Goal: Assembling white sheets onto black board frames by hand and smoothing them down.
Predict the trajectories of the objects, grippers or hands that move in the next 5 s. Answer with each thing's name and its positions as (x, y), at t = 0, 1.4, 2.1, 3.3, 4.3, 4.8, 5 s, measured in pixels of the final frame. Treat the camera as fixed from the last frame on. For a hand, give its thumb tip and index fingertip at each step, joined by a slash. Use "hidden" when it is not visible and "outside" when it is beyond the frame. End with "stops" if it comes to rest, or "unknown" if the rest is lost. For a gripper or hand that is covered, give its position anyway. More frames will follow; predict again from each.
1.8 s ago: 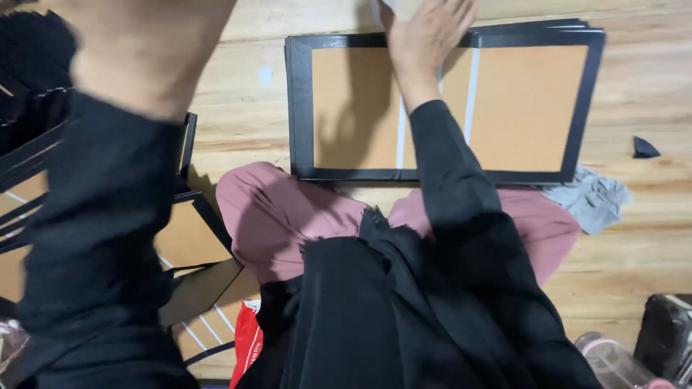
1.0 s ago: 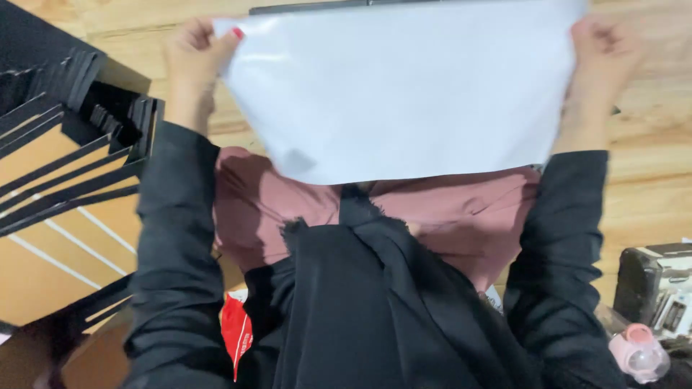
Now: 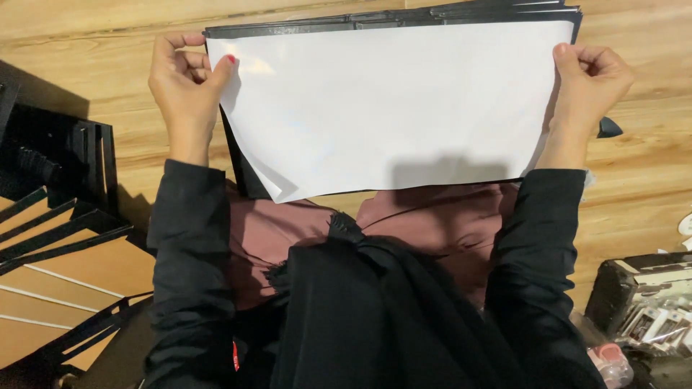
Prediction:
glossy white sheet: (395, 108) (405, 109) (391, 112) (394, 113) (396, 107) (398, 105) (411, 106)
left hand: (228, 56)/(199, 45) (234, 65)/(201, 56) (233, 63)/(202, 55) (340, 97)/(299, 52) (275, 97)/(219, 77) (349, 99)/(330, 59) (284, 100)/(256, 63)
right hand: (560, 46)/(565, 52) (567, 48)/(580, 65) (558, 51)/(566, 68) (450, 72)/(495, 39) (523, 95)/(580, 93) (491, 55)/(536, 33) (560, 67)/(606, 52)

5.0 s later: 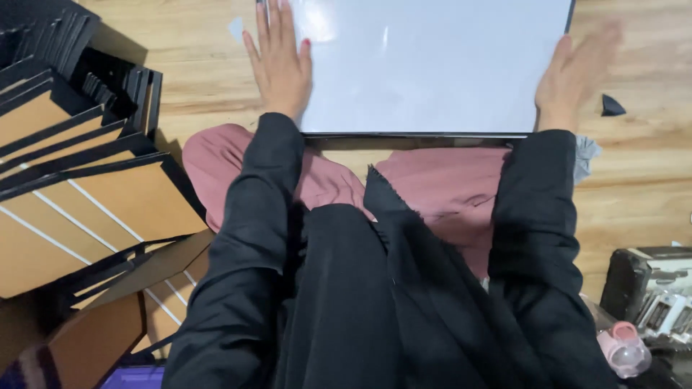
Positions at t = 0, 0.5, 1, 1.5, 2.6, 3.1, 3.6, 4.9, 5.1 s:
glossy white sheet: (422, 59) (418, 63) (420, 64) (413, 73) (406, 81) (405, 85) (401, 94) stops
left hand: (310, 39)/(289, 0) (293, 38)/(278, 6) (293, 38)/(278, 5) (284, 44)/(280, 10) (302, 65)/(270, 37) (384, 91)/(399, 56) (467, 114)/(481, 78) (475, 103)/(472, 54) (455, 81)/(455, 47)
right hand: (560, 34)/(602, 18) (346, 99)/(332, 41) (356, 203)/(330, 165) (321, 143)/(302, 84) (468, 82)/(508, 57) (540, 124)/(560, 120) (537, 124)/(546, 127) (543, 99)/(552, 110) (548, 91)/(551, 108)

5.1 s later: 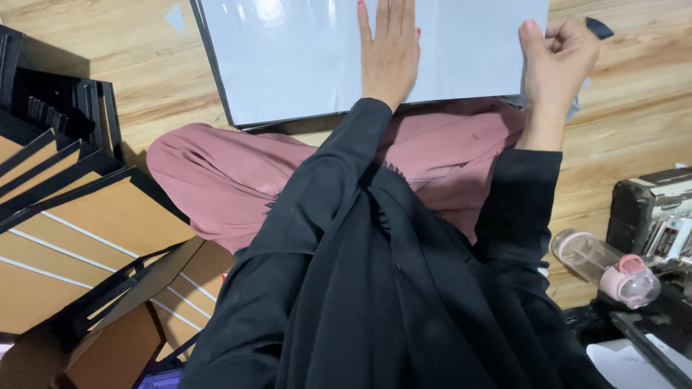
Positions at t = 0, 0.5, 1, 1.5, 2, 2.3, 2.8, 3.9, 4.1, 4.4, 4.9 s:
glossy white sheet: (370, 52) (376, 49) (378, 48) (376, 50) (372, 41) (374, 40) (375, 37) (374, 44) (370, 43) (371, 45) (375, 48)
left hand: (421, 30)/outside (402, 67)/(406, 20) (454, 97)/(445, 44) (464, 121)/(475, 67) (430, 68)/(427, 20) (389, 22)/outside (319, 17)/outside (299, 12)/outside (289, 22)/outside (245, 107)/(224, 87) (227, 102)/(211, 89)
right hand: (525, 23)/(531, 41) (535, 24)/(538, 44) (542, 22)/(540, 47) (533, 29)/(529, 43) (491, 21)/(518, 2) (410, 16)/outside outside (342, 116)/(335, 97) (345, 127)/(333, 104) (326, 87)/(332, 32) (325, 108)/(322, 45)

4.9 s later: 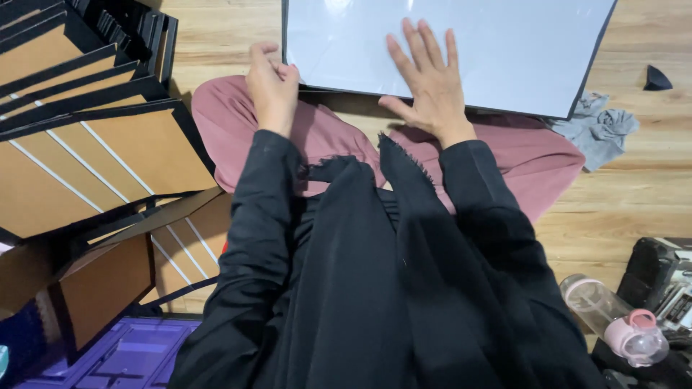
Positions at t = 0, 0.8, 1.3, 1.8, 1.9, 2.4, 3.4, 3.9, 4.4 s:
glossy white sheet: (441, 48) (431, 47) (430, 47) (425, 49) (426, 49) (426, 47) (422, 40) (426, 36) (427, 34)
black-framed brown board: (441, 48) (441, 48) (431, 49) (427, 50) (428, 50) (428, 48) (425, 42) (428, 38) (428, 37)
left hand: (287, 68)/(276, 52) (282, 71)/(264, 49) (277, 85)/(263, 58) (274, 98)/(266, 67) (274, 102)/(267, 70) (275, 104)/(268, 71) (275, 104)/(267, 65) (277, 104)/(269, 62) (281, 108)/(266, 62)
right hand: (380, 92)/(393, 32) (380, 124)/(369, 69) (388, 114)/(378, 85) (388, 119)/(374, 96) (386, 125)/(371, 93) (385, 130)/(359, 107) (376, 131)/(345, 107) (369, 124)/(352, 72) (350, 135)/(335, 89)

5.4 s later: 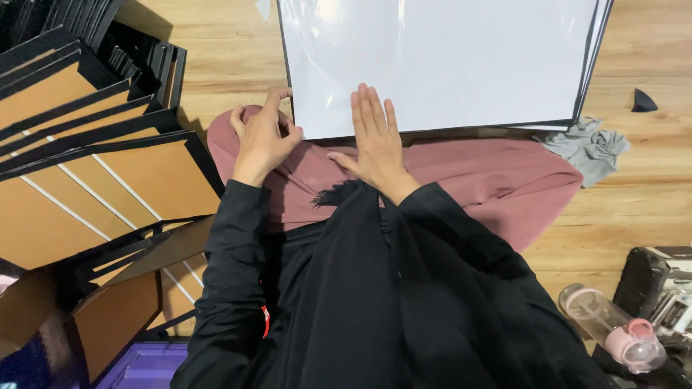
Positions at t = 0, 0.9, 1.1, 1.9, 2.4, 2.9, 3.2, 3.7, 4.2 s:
glossy white sheet: (437, 63) (434, 60) (432, 60) (435, 54) (436, 50) (432, 49) (441, 50) (449, 46) (450, 60)
black-framed brown board: (437, 64) (434, 61) (432, 61) (435, 56) (436, 51) (432, 50) (442, 51) (449, 47) (450, 61)
left hand: (296, 134)/(292, 97) (296, 75)/(285, 90) (296, 76)/(287, 90) (293, 77)/(284, 90) (269, 54)/(277, 67) (259, 16)/(284, 23) outside/(301, 31) (427, 49)/outside (322, 39)/(294, 3)
right hand: (323, 155)/(351, 96) (333, 127)/(370, 78) (312, 143)/(346, 86) (310, 107)/(344, 47) (267, 122)/(276, 64) (281, 86)/(310, 21) (343, 87)/(329, 71) (482, 49)/(520, 16) (477, 85)/(503, 50)

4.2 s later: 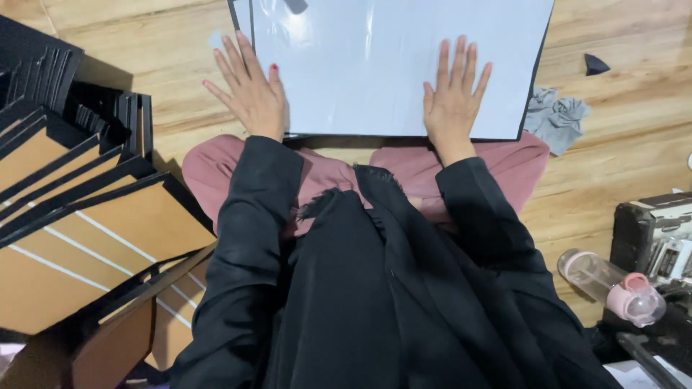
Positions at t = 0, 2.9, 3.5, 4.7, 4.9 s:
glossy white sheet: (398, 63) (388, 56) (404, 46) (383, 42) (374, 44)
black-framed brown board: (398, 64) (388, 57) (404, 47) (383, 43) (375, 45)
grey cloth: (556, 119) (300, 159) (283, 103) (302, 61) (288, 83)
left hand: (274, 64)/(240, 37) (262, 53)/(271, 44) (260, 52)/(254, 42) (212, 51)/(234, 40) (197, 41)/(240, 39)
right hand: (429, 81)/(444, 45) (299, 150)/(286, 140) (270, 127)/(256, 110) (303, 70)/(308, 35) (279, 92)/(268, 66)

